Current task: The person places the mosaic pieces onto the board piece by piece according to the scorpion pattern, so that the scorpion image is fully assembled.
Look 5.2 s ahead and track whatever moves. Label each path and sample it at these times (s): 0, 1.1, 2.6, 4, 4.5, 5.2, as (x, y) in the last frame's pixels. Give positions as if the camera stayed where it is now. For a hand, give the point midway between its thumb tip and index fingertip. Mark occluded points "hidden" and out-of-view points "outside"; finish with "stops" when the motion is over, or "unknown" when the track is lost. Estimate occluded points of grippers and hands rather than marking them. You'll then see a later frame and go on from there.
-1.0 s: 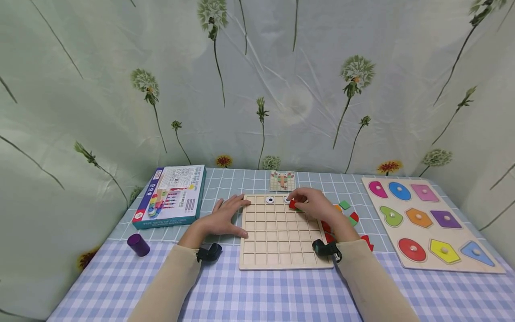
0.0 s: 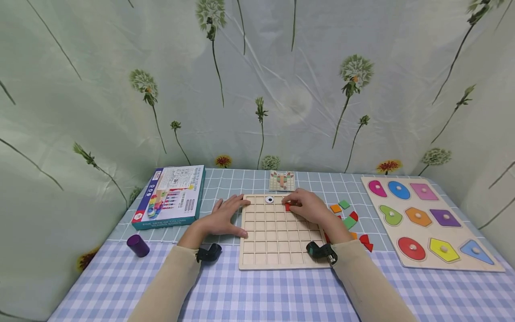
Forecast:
orange square mosaic piece: (336, 208) hidden (331, 206) (303, 197) (288, 203) (280, 206)
right hand: (284, 207) (289, 204) (326, 208) (302, 195) (285, 203) (278, 206)

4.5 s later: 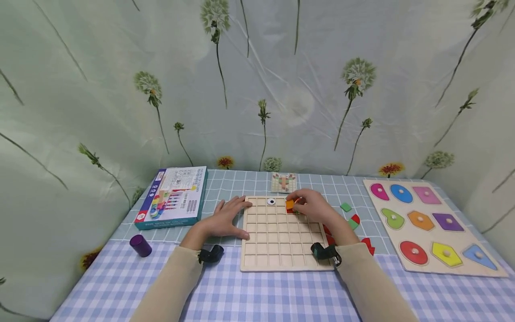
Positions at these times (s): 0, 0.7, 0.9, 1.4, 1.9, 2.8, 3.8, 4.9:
orange square mosaic piece: (290, 205) (282, 207) stops
right hand: (287, 205) (280, 208) (278, 209) (279, 211) (280, 211) (279, 210) (310, 206) (324, 222)

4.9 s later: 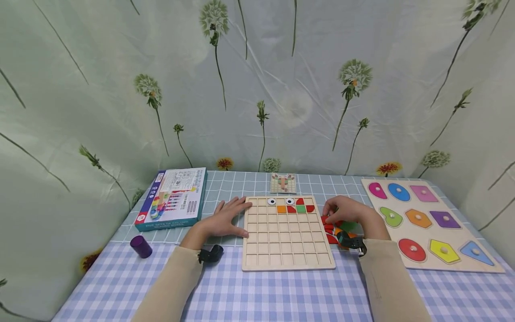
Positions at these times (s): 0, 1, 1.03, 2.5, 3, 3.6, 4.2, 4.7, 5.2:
red quarter-circle mosaic piece: (325, 218) (314, 206) (313, 206) (270, 209) stops
right hand: (323, 221) (314, 206) (313, 205) (268, 208) (269, 209) (268, 207) (283, 205) (303, 209) (318, 220)

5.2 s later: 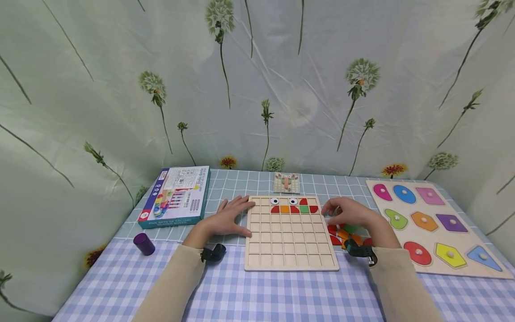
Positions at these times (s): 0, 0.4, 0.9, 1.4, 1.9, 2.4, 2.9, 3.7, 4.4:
red quarter-circle mosaic piece: (332, 228) (332, 228) (331, 226) (331, 226) (326, 215) (309, 205) (284, 201) (266, 199) (266, 201)
right hand: (322, 221) (328, 228) (329, 228) (330, 230) (324, 219) (305, 209) (280, 202) (261, 199) (265, 199)

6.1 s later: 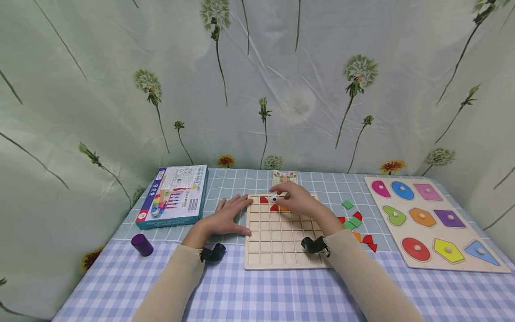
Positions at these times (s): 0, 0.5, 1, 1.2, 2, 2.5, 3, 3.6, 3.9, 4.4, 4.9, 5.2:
red quarter-circle mosaic piece: (342, 219) (342, 219) (342, 219) (342, 219) (341, 218) (339, 216) (335, 209) (322, 208) (313, 209) (295, 208) (279, 207) (272, 207)
right hand: (270, 198) (301, 206) (326, 217) (332, 220) (338, 223) (335, 217) (330, 212) (317, 212) (310, 212) (292, 211) (278, 210) (269, 211)

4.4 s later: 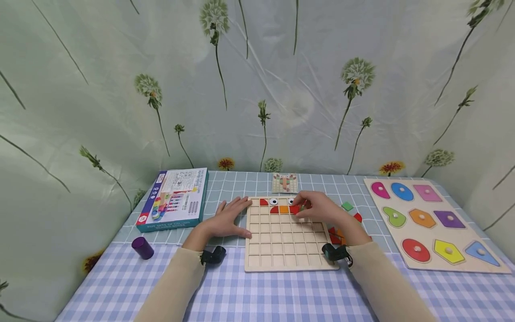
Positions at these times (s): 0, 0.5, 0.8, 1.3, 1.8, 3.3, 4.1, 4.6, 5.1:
red quarter-circle mosaic piece: (295, 209) (279, 208) (271, 209) (262, 211) (258, 210) stops
right hand: (292, 213) (278, 212) (269, 212) (260, 212) (256, 213) (253, 211) (257, 210) (262, 209) (292, 203)

